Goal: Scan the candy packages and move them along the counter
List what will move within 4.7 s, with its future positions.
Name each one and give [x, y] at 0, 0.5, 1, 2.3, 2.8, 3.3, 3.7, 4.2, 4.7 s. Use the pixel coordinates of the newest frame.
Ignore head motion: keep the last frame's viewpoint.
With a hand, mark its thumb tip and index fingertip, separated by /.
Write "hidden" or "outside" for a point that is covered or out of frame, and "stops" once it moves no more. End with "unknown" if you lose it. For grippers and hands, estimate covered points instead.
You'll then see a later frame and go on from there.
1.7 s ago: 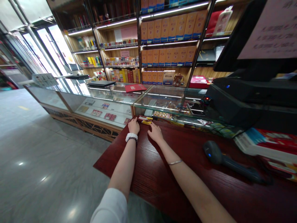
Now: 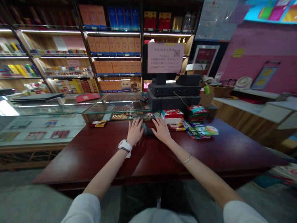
red and yellow candy pack: [177, 127] [177, 127] [177, 127] [176, 127] [166, 118] [149, 118] [150, 118] [148, 117] [149, 119]
left hand: [142, 129]/[143, 120] [167, 132]/[169, 125] [174, 132]/[172, 124] [170, 130]/[171, 128] [159, 119]/[161, 118] [143, 122]/[143, 119] [143, 123]/[144, 121] [143, 125]/[144, 119] [142, 124]/[143, 117]
right hand: [153, 128]/[152, 119] [173, 132]/[173, 124] [180, 133]/[181, 126] [184, 130]/[182, 129] [174, 119]/[172, 119] [157, 120]/[154, 119] [156, 123]/[154, 118] [152, 126]/[150, 118] [155, 126]/[152, 117]

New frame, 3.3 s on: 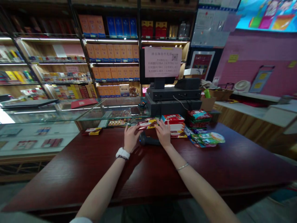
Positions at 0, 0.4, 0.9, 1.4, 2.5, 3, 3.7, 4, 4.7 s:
red and yellow candy pack: [147, 124] [148, 124] [146, 123] [147, 126] [147, 128] [144, 127] [148, 128] [145, 132] [146, 130]
left hand: [141, 129]/[141, 125] [141, 130]/[142, 128] [141, 132]/[142, 125] [139, 132]/[141, 123] [143, 134]/[139, 124] stops
right hand: [156, 126]/[153, 125] [156, 129]/[153, 125] [151, 133]/[149, 125] [154, 133]/[151, 123] [155, 133]/[151, 125] [146, 136]/[138, 131] [149, 133]/[148, 131] [145, 138]/[147, 136] [150, 134]/[149, 129]

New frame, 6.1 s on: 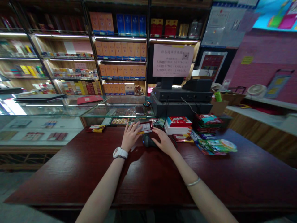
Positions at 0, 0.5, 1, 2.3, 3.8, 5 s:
red and yellow candy pack: [145, 128] [140, 127] [139, 127] [135, 127] [138, 126] [151, 132]
black handheld barcode scanner: [150, 142] [151, 142] [150, 142] [153, 133] [151, 142] [154, 146]
left hand: [140, 134]/[142, 126] [137, 133]/[138, 126] [136, 133]/[137, 125] [133, 132]/[133, 126] [135, 132]/[136, 124] [149, 138]/[151, 129]
right hand: [153, 138]/[151, 130] [153, 149]/[148, 137] [153, 148]/[149, 138] [156, 136]/[155, 126] [152, 148]/[148, 134] [157, 137]/[152, 129]

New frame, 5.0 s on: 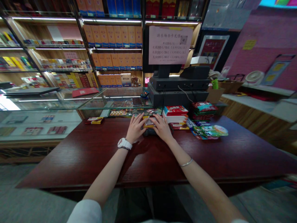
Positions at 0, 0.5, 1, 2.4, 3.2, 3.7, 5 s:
red and yellow candy pack: [148, 121] [149, 119] [150, 119] [148, 121] [130, 120] [104, 118] [96, 121]
left hand: [146, 127]/[148, 119] [147, 126]/[148, 119] [147, 126]/[148, 118] [146, 127]/[147, 122] [125, 126]/[126, 117] [97, 125]/[95, 117] [91, 125]/[91, 119]
right hand: [154, 126]/[149, 119] [154, 126]/[146, 121] [155, 126]/[146, 122] [153, 125]/[152, 120] [135, 125]/[132, 118] [109, 124]/[104, 117] [97, 127]/[96, 124]

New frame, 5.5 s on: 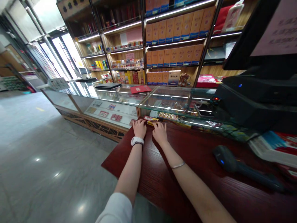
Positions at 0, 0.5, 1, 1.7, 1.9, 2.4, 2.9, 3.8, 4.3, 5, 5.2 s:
red and yellow candy pack: [288, 173] [288, 173] [288, 173] [288, 173] [288, 173] [288, 173] [288, 173] [292, 180] outside outside [293, 157]
left hand: [145, 125]/[146, 122] [145, 127]/[149, 121] [149, 123]/[150, 117] [179, 140]/[180, 130] [196, 145]/[196, 134] [278, 186]/[278, 168] outside outside outside outside [285, 163]/outside
right hand: [155, 130]/[152, 124] [154, 132]/[152, 124] [154, 135]/[155, 126] [190, 139]/[190, 126] [210, 148]/[211, 134] [280, 178]/[282, 161] outside outside outside outside outside

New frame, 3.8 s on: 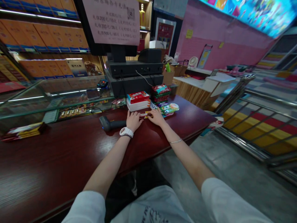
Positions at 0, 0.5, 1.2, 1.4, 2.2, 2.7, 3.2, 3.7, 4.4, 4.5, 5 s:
red and yellow candy pack: [144, 115] [147, 116] [142, 106] [135, 104] [106, 110] [110, 111] [111, 109] [111, 113] [109, 115] stops
left hand: [143, 119]/[141, 114] [143, 119]/[143, 115] [135, 113]/[135, 101] [126, 110]/[125, 98] [98, 118]/[94, 105] [105, 119]/[102, 107] [104, 119]/[97, 105] [105, 120]/[100, 106] [100, 119]/[98, 107] [101, 118]/[97, 106] [103, 119]/[100, 109]
right hand: [148, 116]/[147, 114] [147, 119]/[147, 113] [144, 110]/[145, 105] [137, 109]/[137, 101] [112, 115]/[110, 107] [111, 117]/[101, 114] [115, 115]/[102, 111] [109, 117]/[106, 117] [107, 121]/[105, 114] [109, 119]/[107, 110] [113, 117]/[108, 108]

